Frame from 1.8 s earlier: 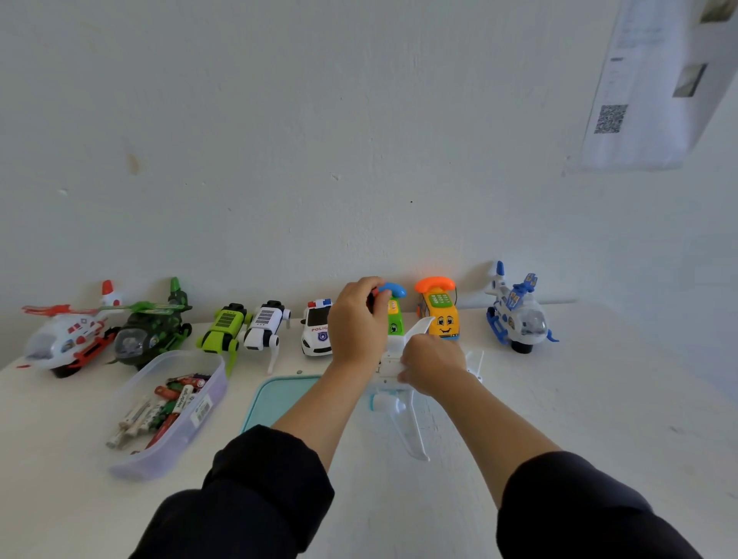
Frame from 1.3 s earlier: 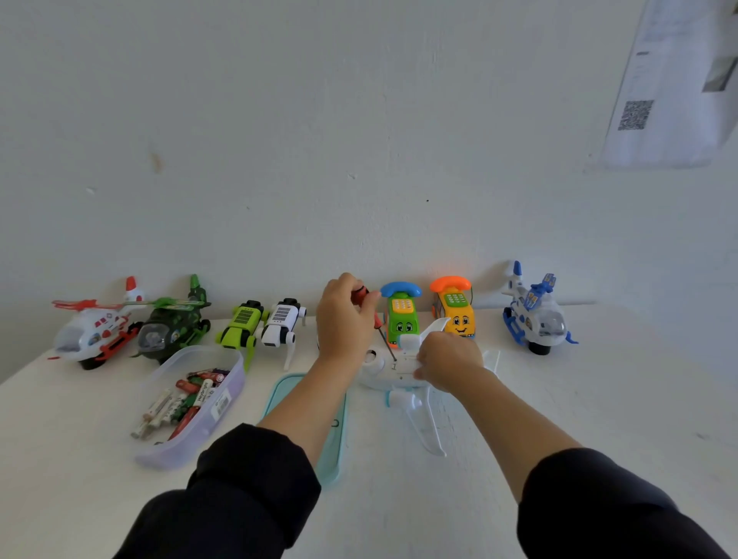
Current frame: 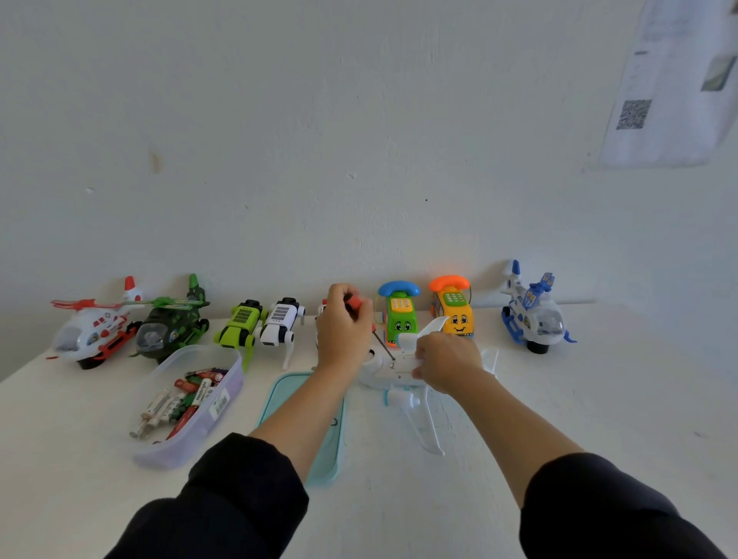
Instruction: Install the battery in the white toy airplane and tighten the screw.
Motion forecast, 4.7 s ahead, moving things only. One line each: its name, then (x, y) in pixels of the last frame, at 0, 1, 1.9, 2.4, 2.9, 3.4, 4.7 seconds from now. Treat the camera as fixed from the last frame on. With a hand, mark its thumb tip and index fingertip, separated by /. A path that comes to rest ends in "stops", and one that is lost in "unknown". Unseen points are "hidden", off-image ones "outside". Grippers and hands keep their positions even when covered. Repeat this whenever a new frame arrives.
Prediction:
white toy airplane: (417, 370) (419, 370) (415, 370) (439, 409) (444, 403) (539, 339) (623, 315)
red-handled screwdriver: (366, 320) (345, 343) (273, 391) (233, 417) stops
left hand: (365, 301)/(362, 296) (332, 318)/(329, 327) (257, 375)/(251, 366) (328, 397)/(336, 347) (412, 435)/(418, 389) (527, 391)/(527, 374) (475, 357)/(469, 350)
right hand: (412, 365)/(419, 349) (411, 365)/(415, 344) (438, 385)/(416, 355) (465, 413)/(443, 387) (560, 291)/(558, 280) (510, 345)/(533, 335) (606, 314)/(632, 313)

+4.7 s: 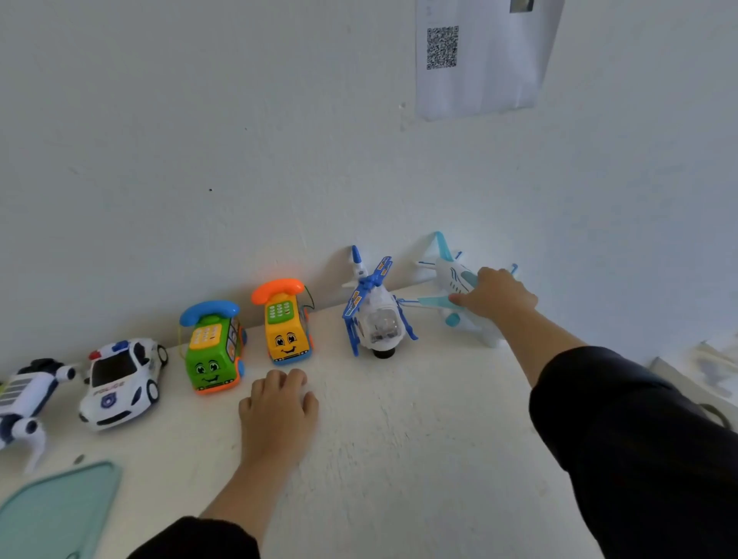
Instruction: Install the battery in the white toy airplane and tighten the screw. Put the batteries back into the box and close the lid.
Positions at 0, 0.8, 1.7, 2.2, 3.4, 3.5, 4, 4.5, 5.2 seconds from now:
white toy airplane: (467, 294) (444, 296) stops
teal plastic lid: (55, 519) (55, 519) (115, 540) (122, 523) outside outside outside outside outside
left hand: (306, 384)/(304, 374) (170, 458)/(186, 435) outside outside outside outside outside outside outside
right hand: (452, 295)/(478, 288) (220, 428)/(218, 410) (142, 532)/(154, 522) (140, 517)/(156, 506) outside outside outside outside outside

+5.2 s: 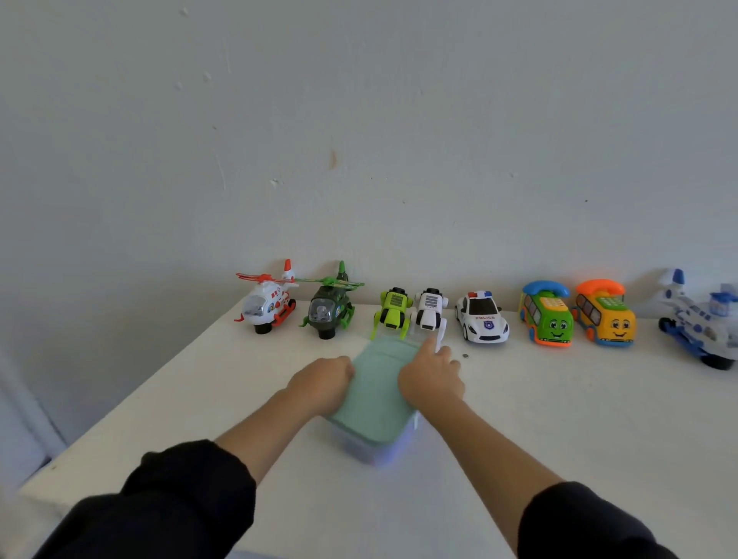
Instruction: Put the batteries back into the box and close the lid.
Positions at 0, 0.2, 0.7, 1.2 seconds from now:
teal plastic lid: (378, 390) (420, 421) (442, 409) (546, 410)
clear plastic battery box: (377, 426) (424, 452) (445, 439) (553, 443)
left hand: (347, 365)/(340, 375) (399, 373)/(399, 378) (423, 359)/(393, 377) (490, 367)/(480, 349)
right hand: (420, 366)/(432, 340) (444, 355)/(452, 366) (497, 369)/(490, 368) (576, 362)/(596, 382)

